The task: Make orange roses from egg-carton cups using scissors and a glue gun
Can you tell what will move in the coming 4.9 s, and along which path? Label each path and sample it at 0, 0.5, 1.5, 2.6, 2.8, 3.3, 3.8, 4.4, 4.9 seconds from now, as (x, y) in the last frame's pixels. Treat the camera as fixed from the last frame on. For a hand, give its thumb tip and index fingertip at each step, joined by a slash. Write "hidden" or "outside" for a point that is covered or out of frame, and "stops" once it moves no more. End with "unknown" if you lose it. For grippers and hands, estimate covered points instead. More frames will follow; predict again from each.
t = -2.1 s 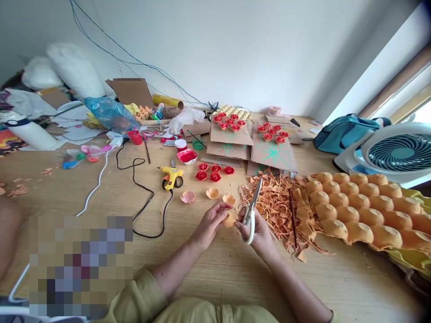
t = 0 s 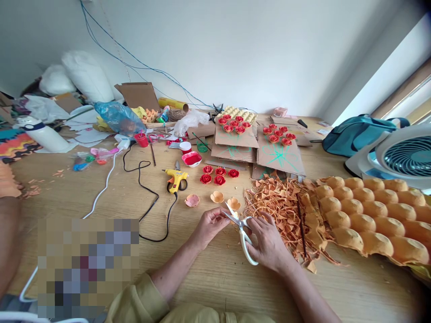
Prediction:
white-handled scissors: (242, 228) (242, 229) (248, 229) (244, 233) (244, 234) (244, 233) (256, 217) (266, 217) (260, 220)
orange egg-carton cup: (230, 217) (228, 219) (231, 213) (229, 220) (229, 220) (228, 220) (235, 229) (243, 220) (239, 220)
left hand: (234, 219)/(235, 218) (235, 220)/(235, 223) (235, 217)/(239, 219) (232, 218)/(233, 220) (232, 218)/(233, 220) (232, 217)/(231, 221) (242, 238)/(241, 227) (248, 230)/(243, 208) (246, 229)/(239, 212)
right hand: (244, 238)/(248, 237) (242, 242)/(245, 233) (247, 240)/(256, 240) (245, 245)/(254, 246) (245, 245)/(255, 247) (246, 244)/(256, 249) (244, 232)/(248, 226) (250, 226)/(254, 221) (246, 230)/(250, 226)

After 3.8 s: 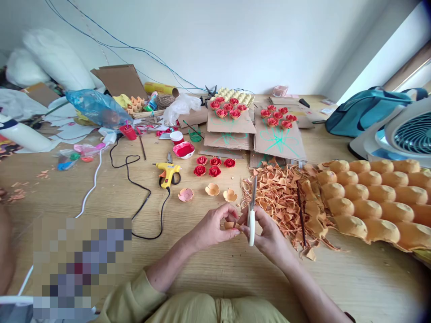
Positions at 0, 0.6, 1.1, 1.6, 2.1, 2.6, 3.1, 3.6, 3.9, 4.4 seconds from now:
white-handled scissors: (253, 210) (263, 210) (257, 213) (247, 218) (241, 224) (240, 222) (240, 225) (241, 226) stops
orange egg-carton cup: (230, 223) (238, 214) (234, 215) (226, 205) (223, 201) (222, 203) (223, 207) (223, 211) stops
left hand: (238, 232)/(237, 221) (244, 225)/(238, 201) (242, 225)/(235, 205) (231, 212)/(225, 196) (228, 208)/(221, 193) (228, 209)/(220, 197) (229, 212)/(221, 202) (233, 216)/(224, 207) (233, 218)/(223, 208) (233, 220)/(224, 208)
right hand: (240, 227)/(244, 220) (246, 220)/(251, 215) (242, 224)/(247, 220) (242, 228)/(245, 231) (237, 233)/(241, 238) (236, 232)/(241, 234) (236, 236)/(241, 240) (238, 238)/(239, 241) (240, 243)/(240, 242) (241, 244)/(240, 243)

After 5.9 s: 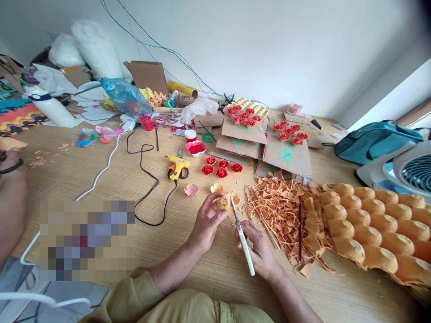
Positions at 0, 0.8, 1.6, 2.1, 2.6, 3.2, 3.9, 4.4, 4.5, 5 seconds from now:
white-handled scissors: (240, 230) (251, 221) (263, 216) (262, 216) (256, 216) (241, 224) (240, 225) (241, 226) stops
orange egg-carton cup: (223, 204) (230, 208) (239, 222) (239, 227) (232, 214) (226, 210) (228, 213) (230, 215) stops
left hand: (228, 211)/(223, 196) (232, 214)/(227, 197) (239, 222)/(238, 207) (246, 229)/(244, 226) (233, 214)/(233, 215) (228, 208)/(225, 209) (230, 210)/(230, 212) (236, 216)/(237, 218) stops
right hand: (237, 241)/(239, 245) (241, 231)/(242, 232) (245, 228)/(249, 221) (247, 230)/(249, 218) (247, 228)/(248, 226) (241, 234)/(248, 236) (240, 233)/(244, 233) (239, 237)/(244, 230) (239, 237)/(244, 230) (239, 240)/(246, 237)

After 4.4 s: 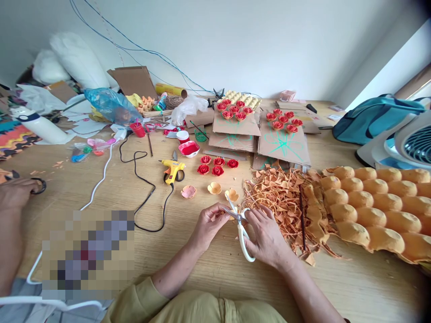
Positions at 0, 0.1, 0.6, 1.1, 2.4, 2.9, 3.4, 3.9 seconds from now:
white-handled scissors: (240, 223) (240, 223) (241, 225) (241, 226) (245, 220) (253, 210) (252, 210) (257, 208)
orange egg-carton cup: (228, 214) (228, 214) (229, 215) (229, 215) (227, 216) (231, 223) (232, 225) (233, 219)
left hand: (233, 214)/(234, 215) (234, 214)/(235, 216) (233, 215)/(234, 218) (231, 215)/(234, 217) (227, 215)/(229, 213) (230, 223)/(233, 212) (238, 233)/(240, 217) (243, 233)/(240, 210)
right hand: (239, 233)/(244, 226) (240, 234)/(244, 226) (239, 237)/(246, 233) (240, 237)/(247, 237) (243, 226)/(253, 234) (242, 229)/(244, 218) (239, 230)/(242, 219) (239, 226)/(244, 214)

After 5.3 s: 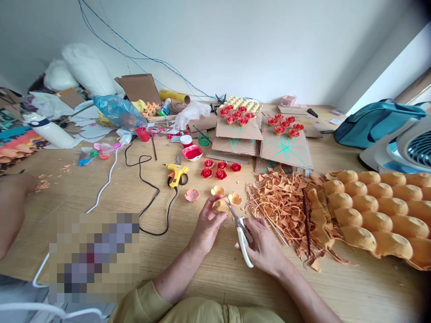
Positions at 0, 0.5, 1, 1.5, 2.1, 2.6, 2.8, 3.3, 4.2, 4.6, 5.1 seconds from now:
white-handled scissors: (240, 227) (239, 227) (240, 229) (241, 231) (241, 230) (241, 230) (241, 230) (241, 229) (263, 213) (255, 217) (260, 213)
orange egg-carton cup: (222, 205) (225, 209) (226, 211) (226, 211) (226, 211) (224, 210) (224, 209) (223, 207) (239, 219) (236, 228) (232, 220)
left hand: (227, 213)/(222, 198) (231, 217)/(225, 201) (233, 219)/(226, 203) (232, 219)/(227, 203) (234, 221)/(226, 204) (232, 219)/(225, 202) (231, 218)/(223, 201) (227, 215)/(222, 199) (244, 230)/(237, 208) (240, 224)/(240, 211) (237, 224)/(237, 220)
right hand: (237, 241)/(245, 240) (236, 242)/(244, 238) (235, 245)/(243, 239) (236, 246)/(241, 240) (237, 245)/(242, 240) (239, 243)/(245, 242) (240, 243)/(246, 243) (240, 242)/(246, 244) (246, 226)/(250, 218) (241, 236)/(246, 226) (248, 225)/(251, 223)

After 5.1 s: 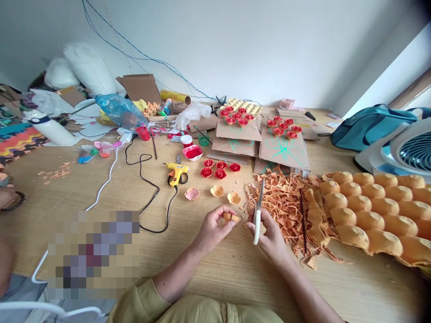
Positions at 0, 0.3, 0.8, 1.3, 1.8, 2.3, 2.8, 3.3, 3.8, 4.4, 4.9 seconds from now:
white-handled scissors: (259, 212) (245, 220) (241, 223) (240, 224) (241, 224) (241, 226) (241, 229) (241, 228) (251, 217) (255, 212) (263, 210)
orange egg-carton cup: (231, 218) (227, 213) (226, 211) (228, 214) (229, 215) (229, 215) (225, 214) (224, 214) (230, 221) (235, 226) (237, 218)
left hand: (236, 222)/(236, 218) (230, 212)/(226, 211) (225, 209)/(224, 207) (231, 213)/(231, 213) (234, 216)/(235, 217) (232, 217)/(235, 217) (231, 217)/(231, 220) (228, 216)/(226, 220) (232, 218)/(233, 215) (241, 241)/(243, 210) (243, 229)/(241, 207)
right hand: (247, 223)/(250, 221) (242, 230)/(250, 234) (242, 232)/(247, 233) (240, 233)/(245, 232) (242, 237)/(244, 229) (242, 238)/(248, 236) (241, 241)/(250, 239) (243, 236)/(250, 239) (246, 226)/(251, 231) (243, 226)/(246, 221) (247, 222)/(251, 214)

